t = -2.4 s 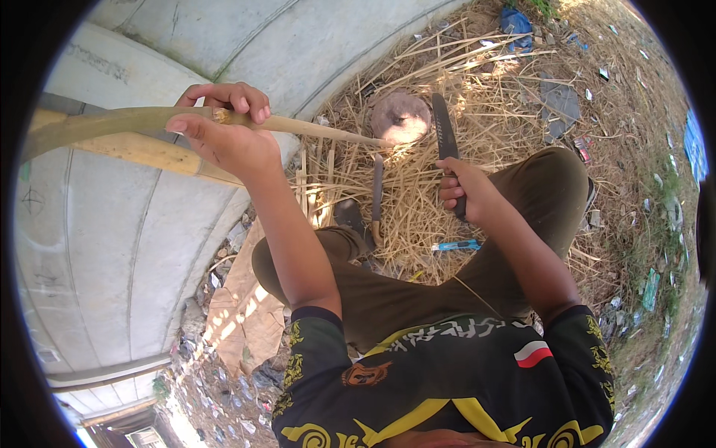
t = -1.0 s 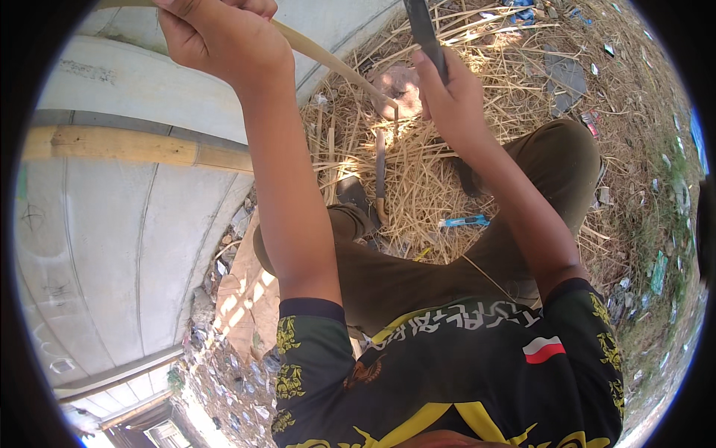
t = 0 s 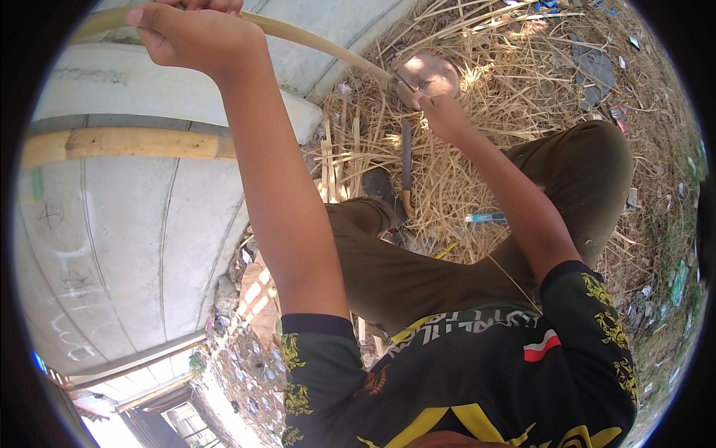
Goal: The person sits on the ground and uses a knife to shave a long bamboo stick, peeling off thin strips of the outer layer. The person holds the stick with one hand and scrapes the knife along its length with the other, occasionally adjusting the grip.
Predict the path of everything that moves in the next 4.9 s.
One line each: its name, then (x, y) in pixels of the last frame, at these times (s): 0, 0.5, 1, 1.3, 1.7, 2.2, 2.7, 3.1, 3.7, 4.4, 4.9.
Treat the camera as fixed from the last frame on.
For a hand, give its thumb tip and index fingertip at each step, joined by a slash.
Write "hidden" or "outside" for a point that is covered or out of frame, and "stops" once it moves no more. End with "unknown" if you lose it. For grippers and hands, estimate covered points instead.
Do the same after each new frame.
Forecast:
long bamboo strip: (274, 27) (285, 24) (318, 34) (335, 1) (306, 10) (294, 5) (318, 27) (317, 33) (309, 25) (289, 24) (279, 28)
black kitchen knife: (414, 91) (428, 108) (448, 184) (477, 167) stops
wooden-handled machete: (406, 168) (406, 168) (406, 168) (407, 167) (405, 160) (416, 160) (425, 107) (438, 82) (471, 71) (420, 102) (432, 104)
left hand: (123, 20)/(177, 3) outside outside unknown
right hand: (413, 92)/(426, 114) (425, 110)/(437, 134) (454, 214)/(460, 211) (404, 196)/(408, 198) (402, 195)/(411, 199) (407, 183)/(408, 190) (427, 141)/(436, 150) (432, 129)/(438, 133) (436, 122)/(442, 124) (432, 145)/(440, 140) (448, 145)/(462, 133)

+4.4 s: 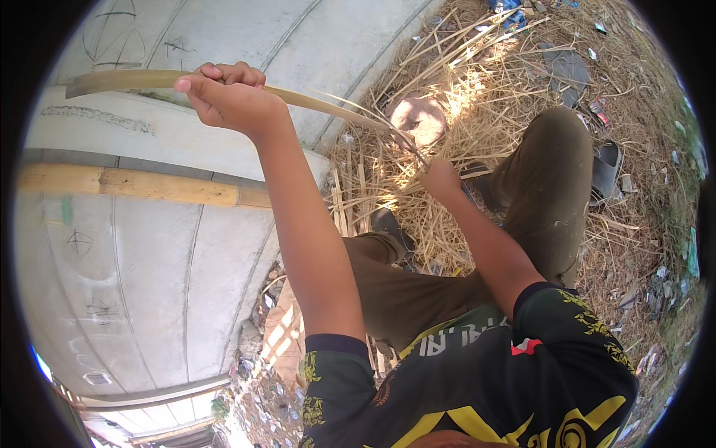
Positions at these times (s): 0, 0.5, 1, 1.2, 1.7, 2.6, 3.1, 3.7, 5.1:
long bamboo strip: (282, 95) (276, 98) (279, 93) (282, 91) (293, 88) (301, 81) (305, 81) (280, 79) (281, 67)
wooden-handled machete: (405, 141) (416, 141) (415, 133) (406, 142) (417, 150) (408, 148) (422, 85) (377, 121) (404, 128)
left hand: (168, 92)/(219, 79) (165, 96)/(212, 81) (165, 92)/(213, 75) (168, 81)/(217, 68) (179, 71)/(228, 61) (189, 46)/(225, 50) (189, 43)/(230, 43) (172, 69)/(218, 59) (182, 41)/(212, 41)
right hand: (425, 179)/(432, 173) (439, 176)/(450, 163) (417, 156)/(426, 158) (419, 171)/(429, 176) (424, 172)/(435, 176) (423, 171)/(432, 178) (405, 126)/(406, 134) (400, 161)/(410, 165) (409, 167)/(413, 171)

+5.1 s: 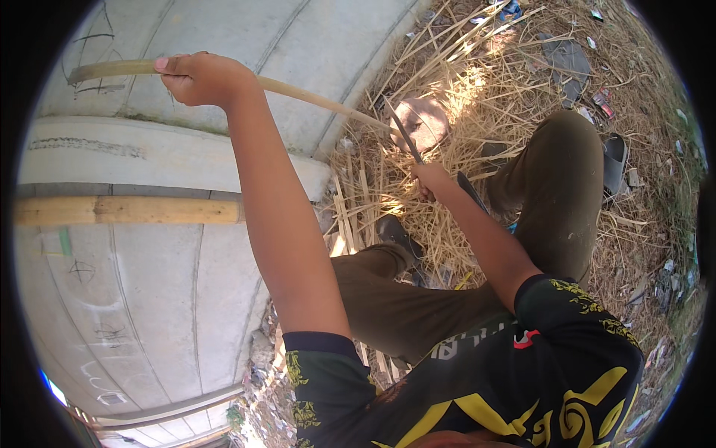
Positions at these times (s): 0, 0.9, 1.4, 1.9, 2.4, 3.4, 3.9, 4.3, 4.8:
long bamboo strip: (268, 84) (260, 88) (271, 89) (262, 106) (248, 121) (251, 128) (246, 131) (244, 128) (243, 138)
wooden-handled machete: (405, 134) (405, 113) (378, 100) (392, 100) (394, 139) (380, 120) (380, 114) (406, 145) (403, 132)
left hand: (156, 66)/(189, 63) (146, 79)/(191, 68) (158, 72)/(199, 62) (148, 99)/(189, 85) (136, 124)/(182, 112) (140, 146)/(176, 127) (138, 157)/(174, 136) (134, 154)/(175, 129) (139, 168)/(175, 142)
right hand: (412, 174)/(416, 178) (405, 162)/(407, 163) (391, 154)/(395, 157) (403, 148)/(412, 159) (409, 172)/(419, 181) (388, 149)/(402, 157) (393, 149)/(403, 158) (417, 175)/(425, 182) (410, 164)/(421, 171)

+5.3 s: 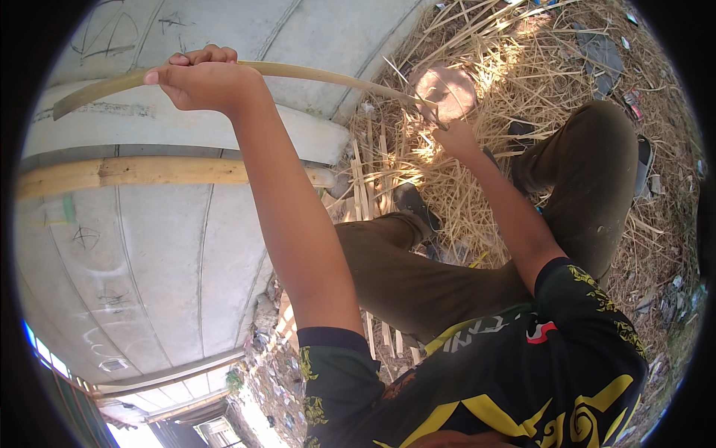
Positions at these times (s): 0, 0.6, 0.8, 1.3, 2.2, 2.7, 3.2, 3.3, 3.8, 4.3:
long bamboo strip: (264, 68) (269, 68) (271, 68) (266, 75) (271, 84) (261, 94) (264, 93) (268, 84) (274, 66) (294, 28)
wooden-handled machete: (416, 96) (416, 104) (384, 68) (427, 110) (415, 92) (386, 68) (395, 53) (407, 56) (426, 101) (426, 106)
left hand: (139, 90)/(189, 65) (133, 92)/(186, 66) (137, 94)/(186, 68) (133, 108)/(181, 78) (170, 67)/(174, 105) (170, 85)/(180, 123) (171, 95)/(187, 124) (173, 84)/(188, 115) (165, 47)/(191, 85) outside
right hand: (435, 132)/(443, 141) (432, 140)/(444, 145) (415, 124)/(421, 129) (439, 142)/(447, 149) (427, 136)/(436, 142) (414, 116)/(424, 120) (419, 106)/(426, 109) (422, 112)/(424, 114) (441, 140)/(449, 146) (439, 144)/(446, 149)

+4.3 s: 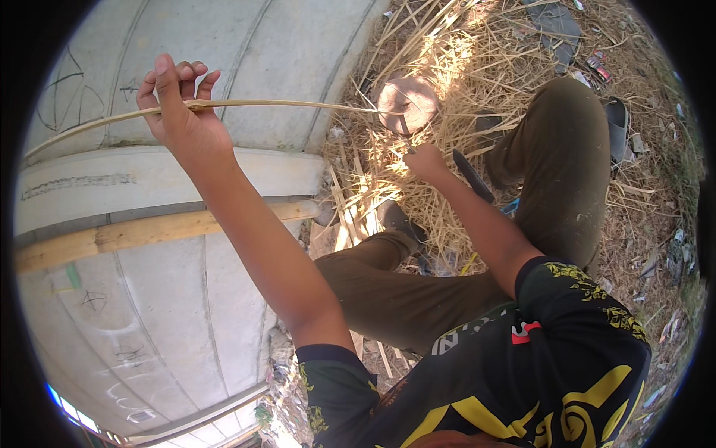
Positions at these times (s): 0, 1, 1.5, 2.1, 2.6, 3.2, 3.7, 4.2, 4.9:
long bamboo strip: (224, 103) (246, 111) (245, 122) (239, 147) (247, 146) (244, 141) (240, 152) (235, 152) (206, 251)
wooden-handled machete: (387, 124) (402, 132) (409, 139) (415, 155) (343, 127) (363, 129) (364, 136) (418, 176) (319, 151)
left hand: (151, 62)/(173, 69) (190, 83)/(185, 101) (187, 103)/(181, 123) (182, 137)/(182, 153) (180, 125)/(183, 142) (184, 120)/(189, 142) (181, 138)/(185, 157) (181, 136)/(193, 163) (177, 250)/(208, 244)
right hand: (406, 160)/(415, 161) (417, 158)/(425, 159) (423, 163)/(429, 161) (428, 176)/(438, 180) (382, 163)/(388, 159) (400, 166)/(403, 159) (392, 169)/(400, 168) (431, 180)/(438, 186) (357, 193)/(365, 164)

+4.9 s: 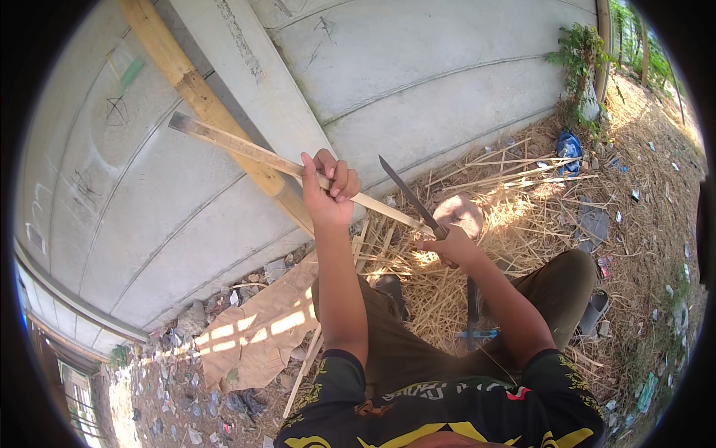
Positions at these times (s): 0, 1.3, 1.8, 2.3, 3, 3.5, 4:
long bamboo strip: (319, 180) (451, 193) (412, 200) (408, 210) (442, 161) (468, 160) (460, 180)
wooden-handled machete: (413, 199) (491, 215) (427, 302) (428, 297) (445, 291) (461, 275) (472, 264)
left hand: (298, 155)/(327, 178) (402, 157)/(425, 168) (334, 164)/(370, 186) (284, 207)/(349, 210) (405, 73)/(421, 101) (459, 87)/(464, 97) (450, 85)/(463, 106)
right hand: (420, 244)/(428, 233) (487, 211)/(478, 232) (420, 318)/(427, 321) (421, 315)/(431, 318) (435, 304)/(441, 310) (450, 284)/(452, 291) (459, 273)/(458, 282)

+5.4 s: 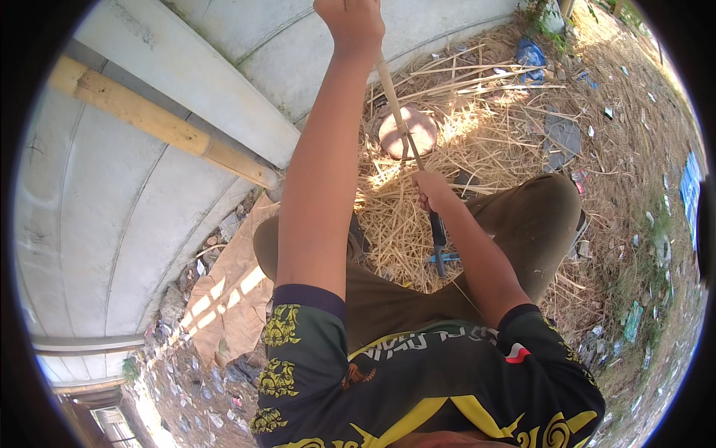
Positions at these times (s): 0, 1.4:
wooden-handled machete: (413, 147) (466, 106)
right hand: (412, 176)/(417, 184) (419, 149)/(423, 161)

